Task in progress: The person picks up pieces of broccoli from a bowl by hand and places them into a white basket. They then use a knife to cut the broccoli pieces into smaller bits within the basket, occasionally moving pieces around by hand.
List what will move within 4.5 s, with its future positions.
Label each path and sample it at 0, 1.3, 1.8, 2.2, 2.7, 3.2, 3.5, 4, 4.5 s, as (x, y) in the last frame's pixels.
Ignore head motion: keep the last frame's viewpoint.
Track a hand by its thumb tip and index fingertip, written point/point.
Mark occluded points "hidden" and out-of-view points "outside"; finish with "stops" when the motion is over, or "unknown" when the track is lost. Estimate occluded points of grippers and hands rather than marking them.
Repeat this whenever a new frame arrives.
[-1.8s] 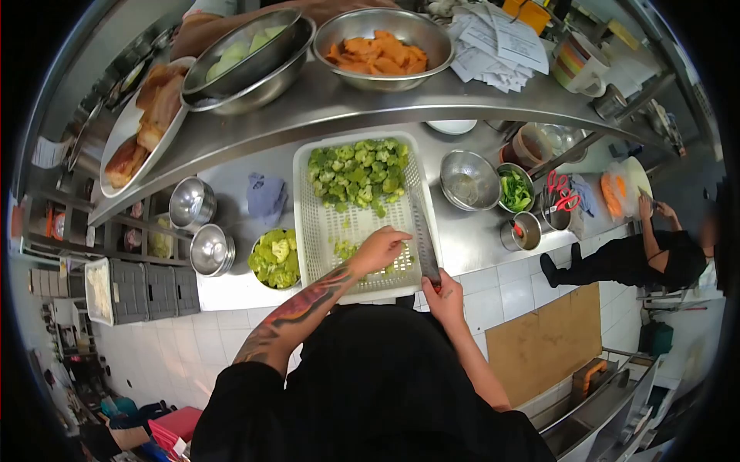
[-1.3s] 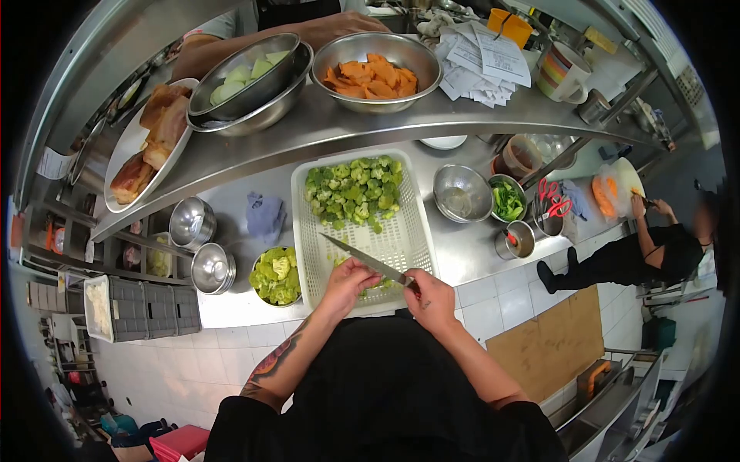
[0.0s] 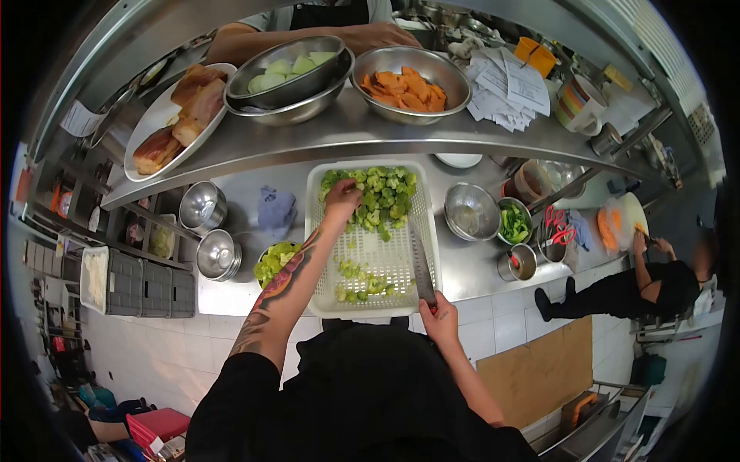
kitchen knife with red handle: (422, 273) (426, 271) (427, 269) (419, 268) (357, 283) (382, 287) (381, 279) (364, 286) (383, 285)
broccoli floret with pale stem: hidden hidden (356, 271) (349, 274) (366, 285) (381, 295) stops
left hand: (359, 189)/(356, 181) (337, 289)/(344, 286) (349, 271)/(357, 262) (343, 272)/(349, 260) (360, 282)/(365, 277) (373, 287)/(375, 283) (376, 284)/(378, 276) (373, 286)/(370, 275) (371, 285)/(371, 280)
right hand: (421, 298)/(427, 301) (421, 288)/(423, 292) (422, 289)/(424, 294) (418, 292)/(420, 295) (388, 299)/(387, 284) (410, 310)/(412, 299) (409, 304)/(411, 293) (399, 305)/(399, 290) (409, 307)/(411, 294)

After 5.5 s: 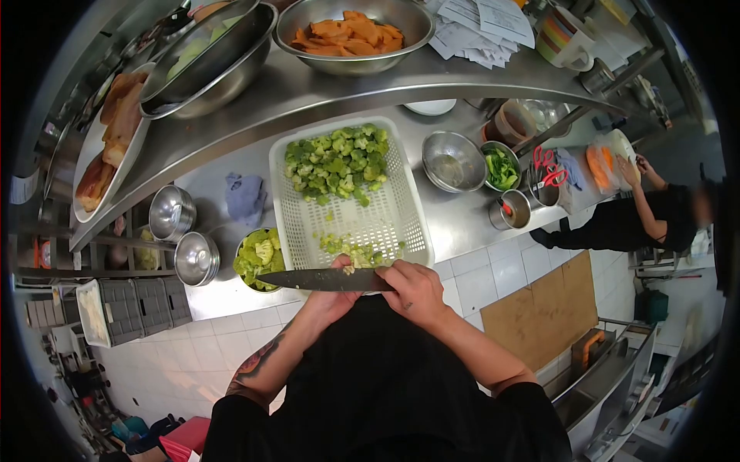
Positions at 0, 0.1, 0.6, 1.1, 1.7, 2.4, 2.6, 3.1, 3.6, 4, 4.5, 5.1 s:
kitchen knife with red handle: (342, 280) (343, 279) (343, 279) (357, 278) (398, 247) (404, 242) (399, 255) (412, 238) (412, 229) (367, 234) (344, 242) (409, 237)
broccoli floret with pale stem: (349, 269) (350, 269) (352, 267) (365, 264) (356, 265) (324, 186) hidden hidden hidden hidden hidden hidden
small broccoli piece: hidden hidden hidden hidden hidden hidden hidden hidden (348, 263) (350, 243) (339, 266) hidden
left hand: (351, 258)/(351, 257) (350, 259)/(352, 258) (353, 258)/(352, 259) (363, 264)/(357, 264) (349, 261)/(352, 254) (342, 178)/(341, 169) (378, 262)/(388, 249) (322, 232)/(326, 229) (347, 270)/(345, 259) (354, 250)/(347, 240) (361, 256)/(352, 253) (315, 175)/(312, 165)
right hand: (385, 286)/(383, 270) (385, 286)/(383, 270) (386, 284)/(383, 268) (396, 285)/(394, 270) (418, 272)/(423, 263) (425, 275)/(430, 261) (425, 278)/(428, 261) (428, 264)/(430, 259) (420, 259)/(425, 267) (401, 260)/(400, 246) (387, 266)/(384, 251) (419, 264)/(422, 258)

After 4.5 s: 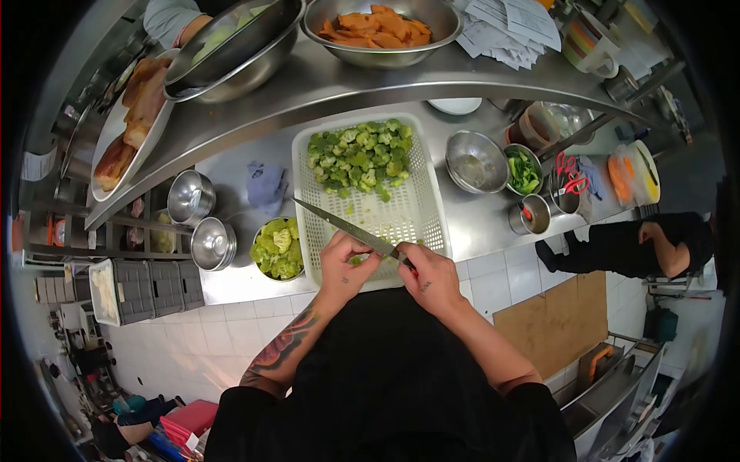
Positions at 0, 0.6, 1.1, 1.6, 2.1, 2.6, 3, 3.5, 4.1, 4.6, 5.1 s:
kitchen knife with red handle: (363, 236) (428, 235) (428, 234) (431, 230) (389, 235) (372, 241) (373, 242) (426, 235) (433, 235) stops
small broccoli floret: hidden hidden hidden hidden (384, 249) (366, 260) (368, 261) (360, 213) (352, 138) hidden hidden
left hand: (379, 250)/(371, 246) (337, 167)/(334, 157) (332, 131)/(334, 122) (394, 255)/(403, 247) (389, 248)/(383, 240) (387, 256)/(387, 246) (384, 259)/(386, 248) (363, 217)/(360, 205) (359, 135)/(359, 122) (341, 235)/(349, 224) (356, 217)/(354, 209)
right hand: (404, 262)/(402, 246) (436, 263)/(440, 257) (438, 263)/(441, 257) (436, 258)/(440, 266) (425, 266)/(427, 251) (412, 268)/(414, 253) (414, 268)/(417, 256) (436, 267)/(441, 261) (438, 267)/(444, 266) stops

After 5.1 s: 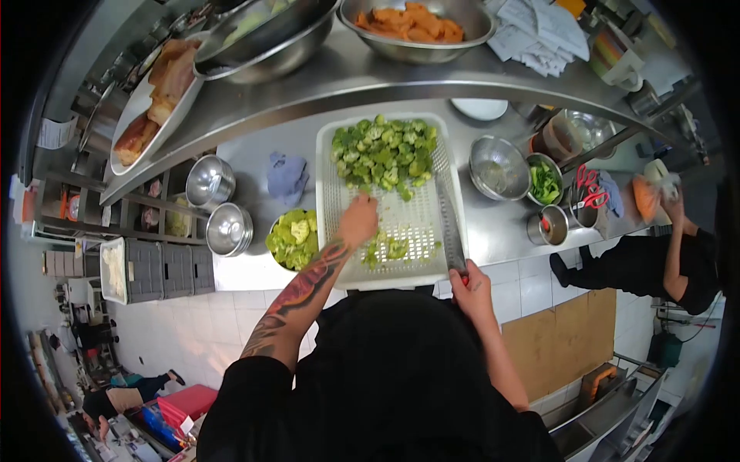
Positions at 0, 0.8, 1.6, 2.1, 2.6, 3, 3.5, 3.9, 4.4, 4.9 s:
kitchen knife with red handle: (452, 239) (455, 244) (477, 241) (476, 231) (440, 233) (442, 235) (442, 227) stops
small steel bowl: (228, 230) (228, 230) (228, 230) (228, 230) (228, 230) (228, 227) (208, 227) (212, 247) (254, 274) (254, 274)
handful of broccoli trimmings: (386, 248) (386, 248) (376, 257) (370, 262) (365, 256) (361, 252) (361, 252) (361, 252) (361, 252) hidden
left hand: (376, 215)/(374, 206) (407, 226)/(414, 209) (416, 262)/(415, 261) (370, 248)/(370, 240) (380, 257)/(371, 239) (210, 233)/(201, 228) (190, 231)/(185, 231) (216, 264)/(212, 264) (260, 292)/(265, 294) (391, 247)/(382, 227)
right hand: (452, 268)/(456, 273) (451, 270)/(455, 272) (473, 270)/(472, 258) (480, 261)/(476, 245) (450, 266)/(450, 248) (450, 265)/(454, 244) (452, 254)/(450, 241) stops

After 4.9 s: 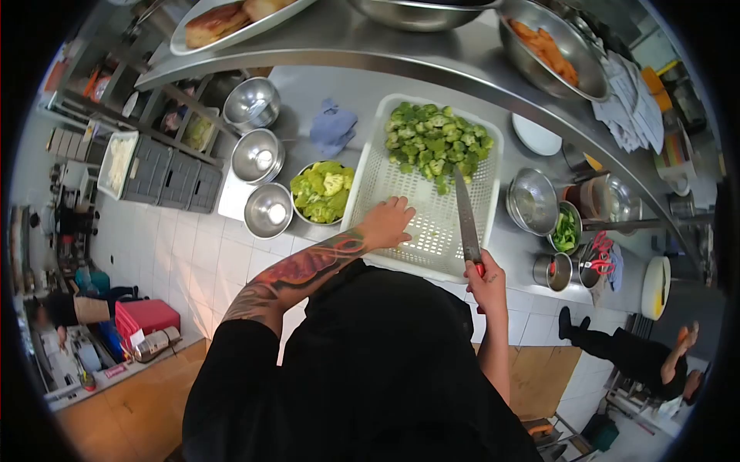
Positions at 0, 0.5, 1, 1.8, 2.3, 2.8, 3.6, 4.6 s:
handful of broccoli trimmings: hidden hidden hidden (378, 222) (322, 217) (275, 213) stops
left hand: (414, 233)/(412, 211) (392, 238)/(391, 229) (387, 245)/(381, 240) (392, 209)/(390, 216) (269, 193)/(270, 195) (331, 203)/(336, 193) (411, 241)/(420, 235) (393, 213)/(397, 206)

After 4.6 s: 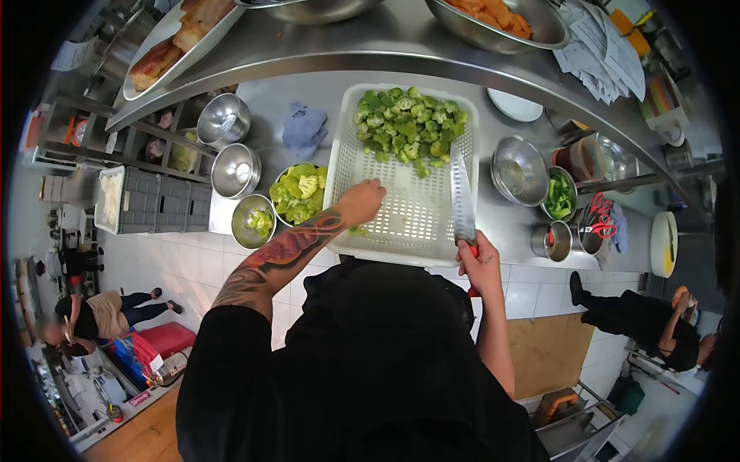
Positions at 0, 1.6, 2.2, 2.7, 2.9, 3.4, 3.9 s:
left hand: (376, 204)/(378, 196) (356, 234)/(358, 232) (365, 241)/(356, 241) (329, 210)/(323, 220) (251, 196)/(253, 209) (257, 207)/(256, 201) (283, 199)/(283, 190)
right hand: (461, 239)/(459, 234) (459, 236)/(460, 238) (464, 239)/(463, 239) (461, 236)/(461, 239) (460, 235)/(461, 239) (460, 238)/(463, 239) (475, 264)/(481, 237)

